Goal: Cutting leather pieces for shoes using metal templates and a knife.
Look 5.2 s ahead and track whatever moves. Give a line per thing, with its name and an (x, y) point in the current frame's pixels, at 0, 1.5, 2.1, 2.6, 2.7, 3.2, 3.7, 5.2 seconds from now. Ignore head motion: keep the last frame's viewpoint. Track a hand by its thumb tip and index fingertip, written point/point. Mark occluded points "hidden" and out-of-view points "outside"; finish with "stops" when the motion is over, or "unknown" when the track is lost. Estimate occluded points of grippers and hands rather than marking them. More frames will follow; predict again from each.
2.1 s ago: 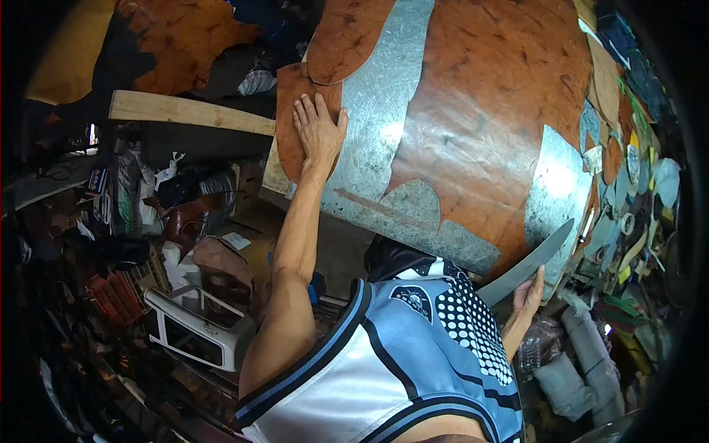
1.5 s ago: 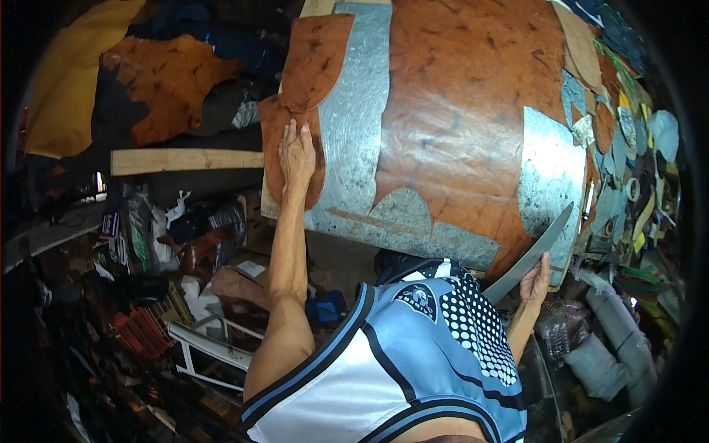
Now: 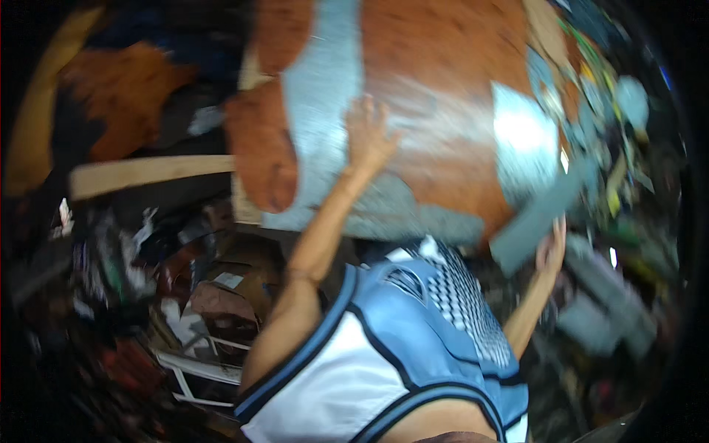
rounded metal shoe template: (543, 215) (446, 149) (442, 147) (431, 140) (422, 135) (420, 134) (423, 138) (437, 143)
left hand: (402, 133)/(381, 105) (405, 208)/(412, 179) (403, 205)/(406, 179) (392, 205)/(392, 180) (383, 203)/(378, 177) (396, 200)/(395, 170) (385, 206)/(381, 177) (423, 212)/(419, 184)
right hand: (555, 223)/(559, 209) (470, 219)/(481, 202) (465, 217)/(475, 202) (458, 207)/(466, 191) (448, 204)/(455, 186) (466, 200)/(475, 179) (428, 223)/(430, 195) (468, 214)/(480, 190)

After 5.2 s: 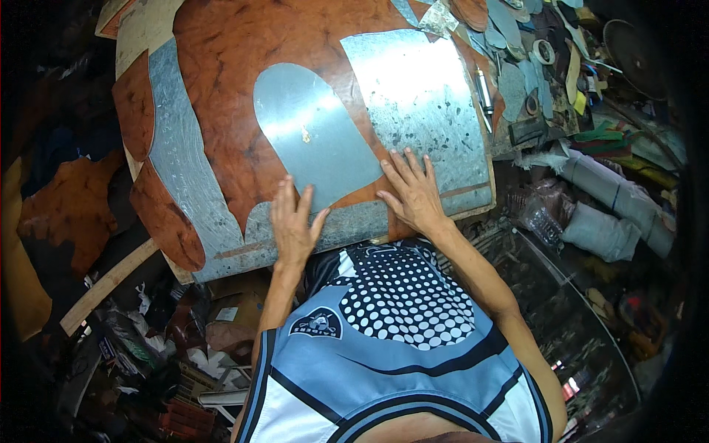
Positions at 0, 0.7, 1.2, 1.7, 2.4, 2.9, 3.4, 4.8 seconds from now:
rounded metal shoe template: (314, 135) (322, 135) (331, 125) (348, 130) (359, 185) (360, 185) (357, 187) (351, 160)
cut brown leather piece: (166, 219) (166, 219) (166, 219) (166, 219) (151, 223) (154, 230) (161, 218) (161, 218)
left hand: (327, 212)/(310, 187) (314, 216)/(306, 191) (324, 176)/(297, 161) (317, 160)/(321, 135) (183, 197)/(167, 195) (166, 183)/(163, 184) (149, 122)/(147, 121) (336, 183)/(332, 161)

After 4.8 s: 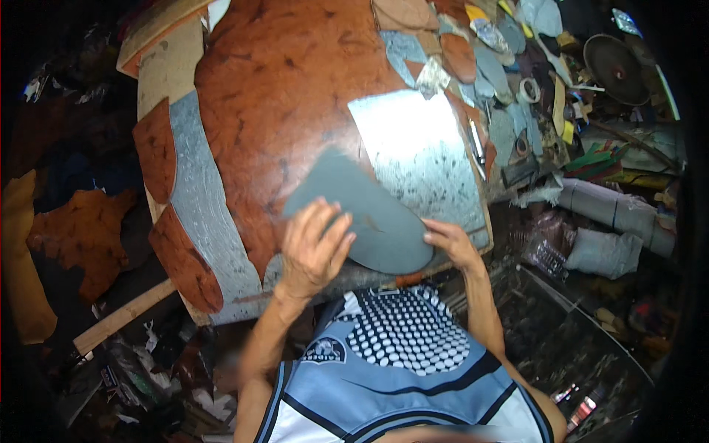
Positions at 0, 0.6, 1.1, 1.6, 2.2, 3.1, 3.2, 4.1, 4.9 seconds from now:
rounded metal shoe template: (360, 214) (309, 209) (330, 197) (303, 231) (332, 182) (326, 179) (325, 182) (329, 180) (331, 182)
left hand: (348, 236)/(345, 216) (271, 199)/(278, 197) (298, 188)/(290, 174) (270, 197)/(281, 179) (298, 176)/(279, 139) (286, 174)/(273, 139) (283, 177)/(271, 143) (291, 179)/(278, 143) (294, 172)/(283, 137)
right hand: (425, 236)/(418, 222) (367, 228)/(360, 205) (376, 224)/(376, 201) (377, 235)/(389, 197) (372, 234)/(374, 214) (362, 255)/(372, 231) (360, 257)/(373, 232) (362, 257)/(376, 228) (364, 253)/(379, 224)

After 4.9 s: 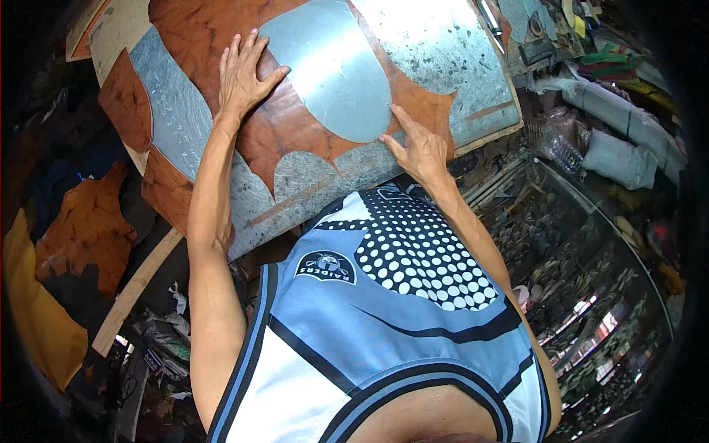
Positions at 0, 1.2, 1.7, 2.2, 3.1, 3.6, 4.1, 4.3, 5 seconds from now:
rounded metal shoe template: (331, 69) (270, 43) (338, 80) (340, 75) (329, 85) (328, 87) (334, 84) stops
left hand: (285, 69)/(265, 37) (224, 28)/(238, 26) (370, 166)/(367, 161) (318, 155)/(319, 128) (316, 167)/(313, 143) (316, 175)/(309, 151) (323, 174)/(313, 151) stops
right hand: (383, 142)/(395, 107) (387, 134)/(396, 108) (395, 104)/(392, 87) (397, 112)/(400, 85) (402, 136)/(399, 114) (366, 32)/(370, 24) (348, 22)/(351, 22) (358, 10)/(366, 3) (341, 10)/(342, 13)

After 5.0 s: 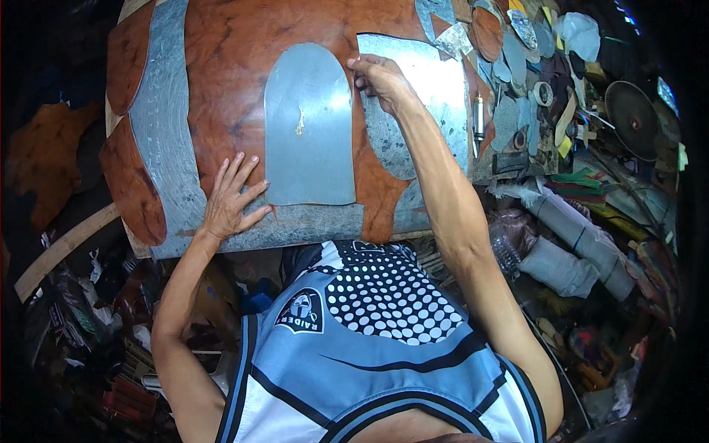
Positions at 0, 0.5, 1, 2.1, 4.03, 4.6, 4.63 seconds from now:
left hand: (266, 209)/(265, 184) (267, 208)/(265, 183) (272, 206)/(274, 178) (280, 198)/(286, 170) (288, 206)/(282, 178) stops
right hand: (351, 64)/(350, 66) (360, 80)/(357, 79) (361, 199)/(366, 172) (371, 191)/(372, 173) (369, 194)/(366, 172) stops

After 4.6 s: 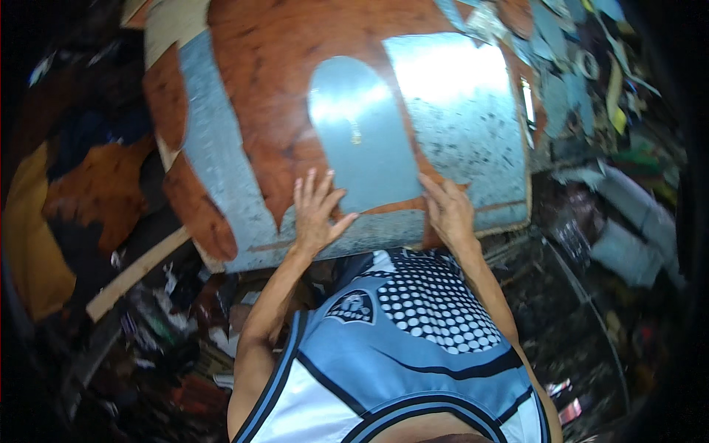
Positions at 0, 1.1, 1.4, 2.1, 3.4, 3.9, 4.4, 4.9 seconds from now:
rounded metal shoe template: (362, 135) (367, 137) (350, 146) stops
metal-handled cutting knife: (527, 103) (527, 86) (483, 137) (330, 94) (331, 99) (334, 100) (338, 124) (341, 146)
left hand: (355, 216)/(342, 192) (336, 114)/(334, 103) (350, 99)/(340, 93) (373, 78)/(362, 76) (359, 106)/(359, 95) (346, 112)/(348, 103) (339, 115)/(343, 108) (346, 112)/(352, 107)
right hand: (431, 195)/(424, 177) (523, 88)/(531, 72) (479, 126)/(474, 108) (324, 100)/(338, 89) (327, 100)/(341, 96) (328, 100)/(339, 91) (334, 125)/(342, 113) (341, 152)/(345, 136)

